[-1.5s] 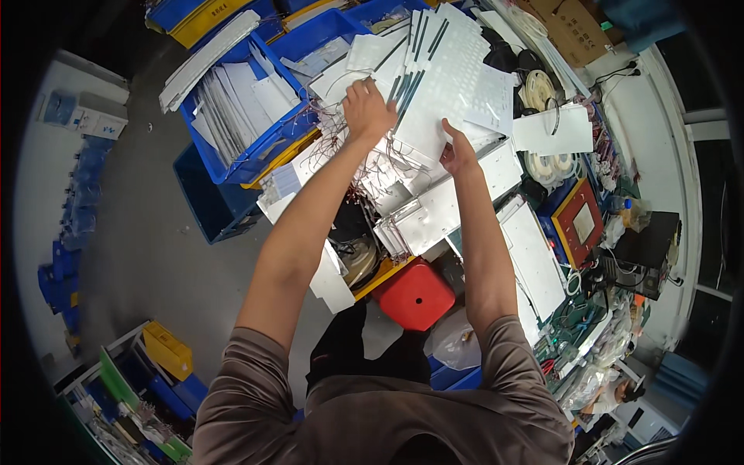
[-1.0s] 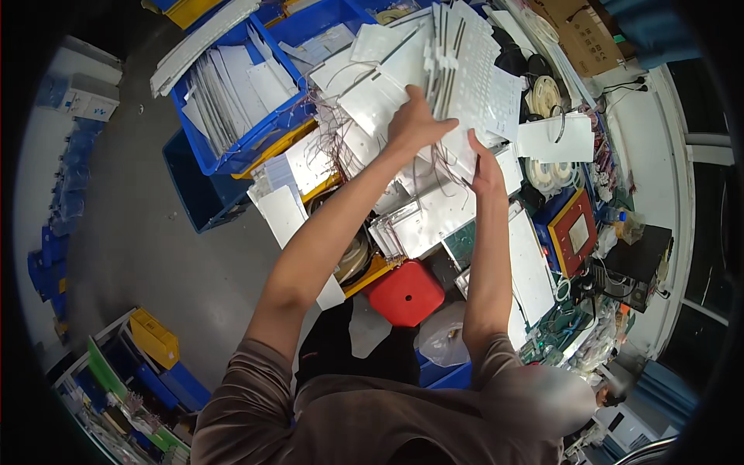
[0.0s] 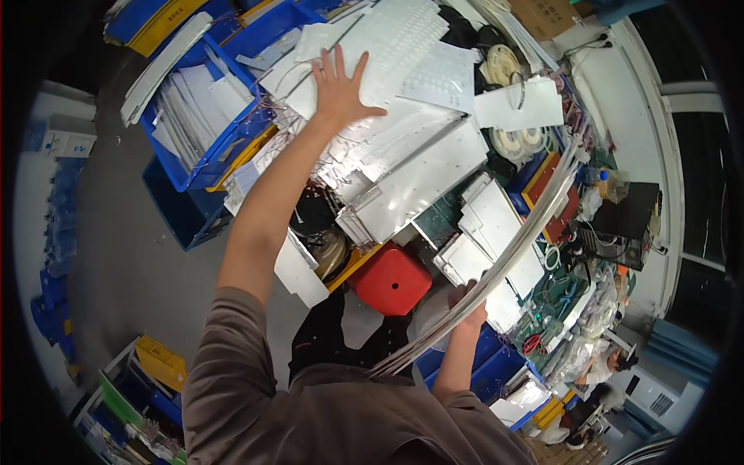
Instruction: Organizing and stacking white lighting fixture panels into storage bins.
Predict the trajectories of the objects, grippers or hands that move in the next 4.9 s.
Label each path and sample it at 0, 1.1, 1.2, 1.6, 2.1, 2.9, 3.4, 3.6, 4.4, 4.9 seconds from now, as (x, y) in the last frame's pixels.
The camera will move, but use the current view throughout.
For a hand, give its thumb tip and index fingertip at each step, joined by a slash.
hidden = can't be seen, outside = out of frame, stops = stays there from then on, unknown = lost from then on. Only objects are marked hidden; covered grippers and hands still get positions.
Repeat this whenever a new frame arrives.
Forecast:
stack of white wired panels with black strips: (502, 265) (493, 289) (494, 287) (493, 275) (506, 246) (535, 276) (480, 283) (481, 291) (471, 288) (484, 274)
small bunch of white wired panels: (378, 58) (372, 71) (370, 68) (377, 50) (596, 272) hidden hidden hidden hidden hidden
left hand: (377, 102)/(363, 53) (346, 78)/(315, 62) (355, 72)/(324, 58) (392, 23)/(348, 1) (506, 365)/(509, 334) (532, 315)/(543, 295) (483, 288)/(501, 282) (468, 278)/(484, 274) (467, 285)/(489, 268) (490, 289)/(510, 262)
right hand: (479, 294)/(482, 271) (476, 332)/(481, 306) (477, 331)/(481, 306) (479, 325)/(485, 297) (515, 312)/(514, 274) (512, 318)/(514, 293) (486, 321)/(487, 309) (510, 342)/(524, 329) (509, 322)/(531, 309) (502, 303)/(526, 291)

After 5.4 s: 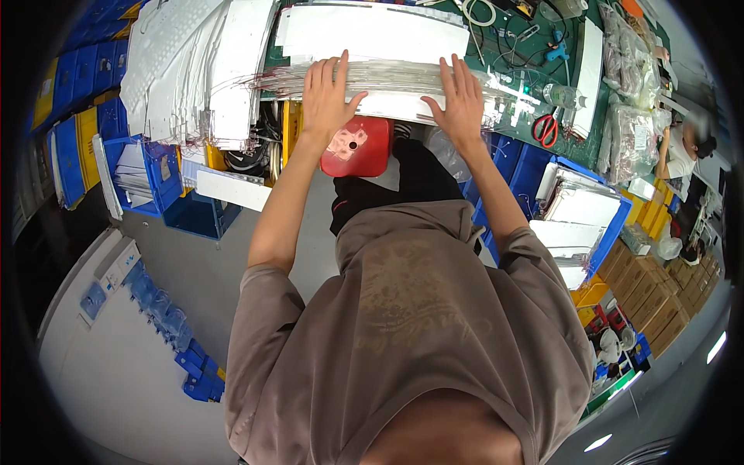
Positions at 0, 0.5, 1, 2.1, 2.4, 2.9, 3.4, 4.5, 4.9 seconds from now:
stack of white wired panels with black strips: (384, 79) (377, 87) (380, 88) (379, 77) (379, 51) (371, 31) (411, 20) stops
stack of translucent patterned sheets: (169, 41) (169, 41) (169, 41) (169, 41) (169, 41) (169, 41) (156, 52) (177, 34) (176, 33)
left hand: (365, 88)/(343, 53) (350, 95)/(327, 59) (374, 102)/(356, 59) (378, 83)/(362, 60) (372, 22)/(359, 5) (334, 123)/(332, 117) (145, 106)/(139, 111) (148, 71)/(136, 96) (140, 69)/(125, 91)
right hand: (431, 92)/(450, 59) (433, 104)/(449, 70) (407, 104)/(418, 67) (415, 89)/(423, 62) (413, 39)/(422, 30) (423, 31)/(428, 16) (381, 136)/(377, 109) (382, 136)/(382, 105) (380, 134)/(385, 106)

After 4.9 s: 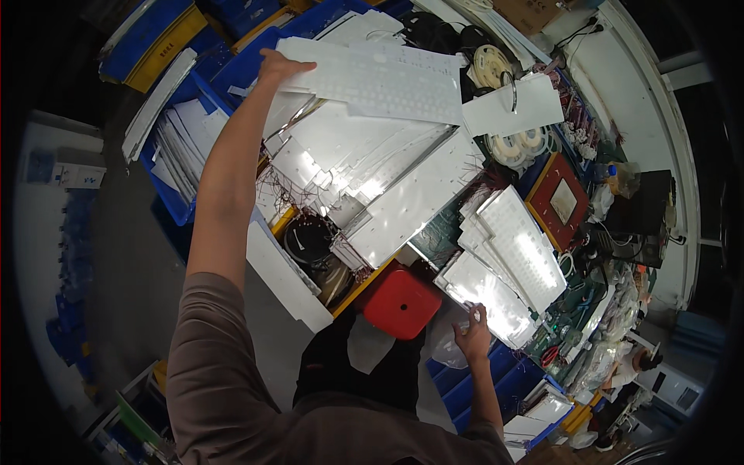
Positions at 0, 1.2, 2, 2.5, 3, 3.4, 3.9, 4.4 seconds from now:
stack of translucent patterned sheets: (370, 79) (385, 34) (343, 244) (441, 310) (470, 332) (389, 287) (436, 322) (452, 327)
left hand: (312, 65)/(270, 60) (345, 9)/outside (278, 365)/(274, 341) (331, 427)/(354, 392) outside (307, 448)/(317, 399) (331, 425)/(340, 384) (414, 422)/(409, 390)
right hand: (457, 325)/(474, 307) (327, 183)/(346, 184) (355, 298)/(362, 274) (415, 390)/(417, 338) (451, 397)/(434, 350) (482, 382)/(471, 355) (486, 385)/(483, 344) (456, 379)/(454, 342)

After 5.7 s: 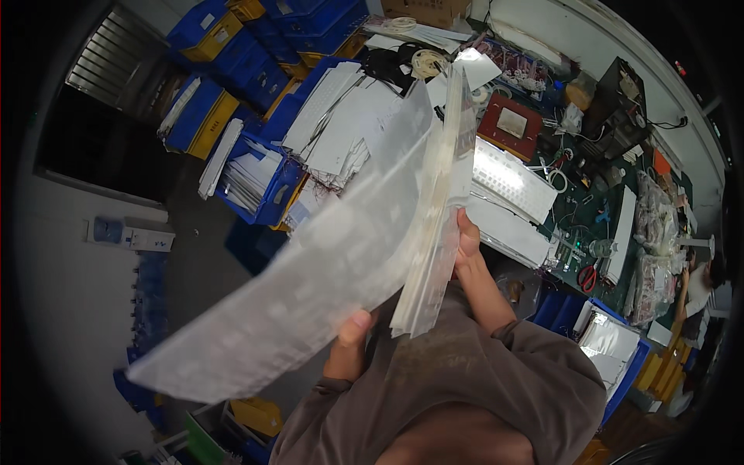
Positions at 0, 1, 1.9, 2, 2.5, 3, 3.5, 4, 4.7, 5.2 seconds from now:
stack of translucent patterned sheets: (432, 209) (467, 176) (366, 187) (364, 187) (382, 225) (347, 233) (326, 241) (328, 240) (330, 239) (320, 242)
bunch of narrow white panels: (313, 240) (313, 240) (313, 240) (313, 240) (323, 250) (332, 254) (327, 252) (317, 250) (337, 244) (313, 264)
left hand: (349, 316)/(345, 272) (321, 281)/(328, 251) (383, 247)/(361, 232) (378, 243)/(356, 232) (349, 253)/(327, 259) (353, 253)/(326, 254) (339, 265)/(322, 259) (338, 258)/(316, 257) (337, 252)/(339, 264) (315, 278)/(316, 285)
right hand: (458, 212)/(436, 198) (489, 189)/(487, 154) (435, 238)/(422, 189) (426, 232)/(417, 192) (428, 247)/(438, 235) (397, 257)/(405, 249) (374, 256)/(380, 250) (376, 254)/(383, 249) (374, 256)/(382, 250) (361, 254)/(370, 248)

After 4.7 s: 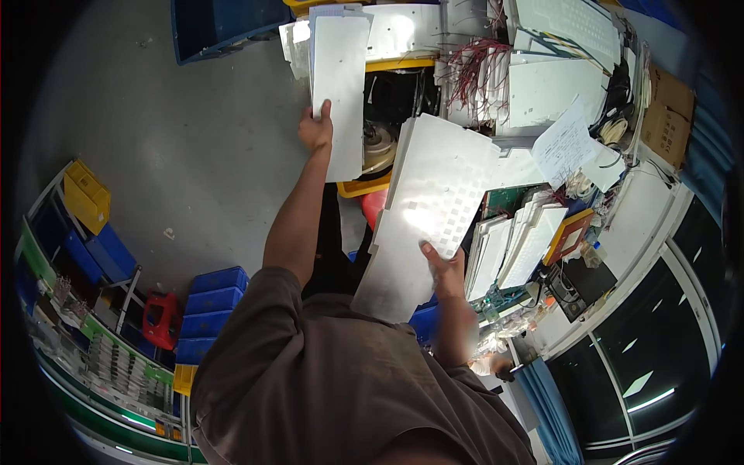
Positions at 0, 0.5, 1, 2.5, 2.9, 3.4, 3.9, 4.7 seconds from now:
stack of translucent patterned sheets: (425, 215) (411, 209) (420, 200) (346, 111) stops
bunch of narrow white panels: (339, 93) (298, 116) outside outside outside outside outside outside
left hand: (331, 103)/(314, 112) (286, 143)/(277, 147) outside (310, 211)/(310, 204) (307, 190)/(307, 182) (311, 198)/(314, 192) (228, 147)/(235, 139) outside
right hand: (425, 246)/(430, 234) (417, 234)/(421, 219) (412, 230)/(417, 214) (363, 128)/(369, 126) (366, 137)/(387, 130) (365, 226)/(363, 224) (328, 235)/(323, 234) (509, 47)/(528, 49)

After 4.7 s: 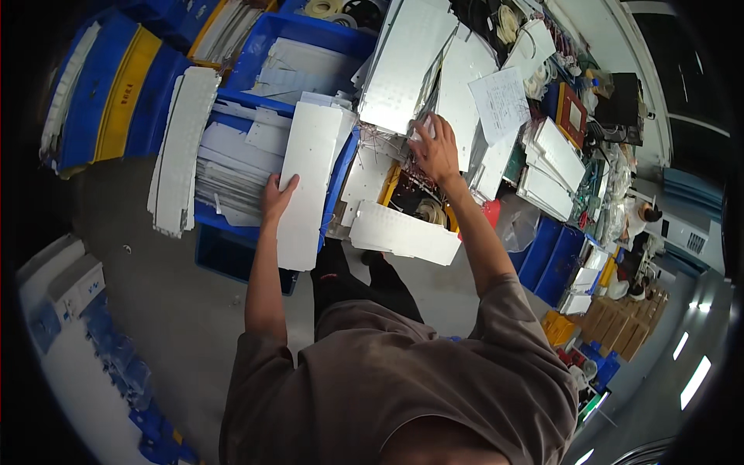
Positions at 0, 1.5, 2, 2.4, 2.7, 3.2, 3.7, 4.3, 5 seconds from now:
bunch of narrow white panels: (310, 180) (488, 167) (487, 174) (491, 169) (496, 144) stops
thick stack of white wired panels: (407, 64) (407, 64) (407, 64) (407, 64) (406, 75) (408, 70) (410, 62) (414, 62) (399, 87)
left hand: (296, 176)/(288, 179) (387, 186)/(387, 176) (353, 201)/(356, 194) (376, 90)/(365, 71) (389, 72)/(364, 65) (393, 71)/(377, 77) (399, 61)/(382, 75) (410, 55)/(396, 63) (396, 98)/(347, 87)
right hand: (416, 139)/(422, 123) (495, 176)/(495, 174) (496, 174)/(501, 174) (500, 165)/(510, 164) (420, 95)/(425, 95) (418, 70)/(428, 93) (423, 59)/(419, 85) (441, 63)/(421, 73) (430, 92)/(414, 102)

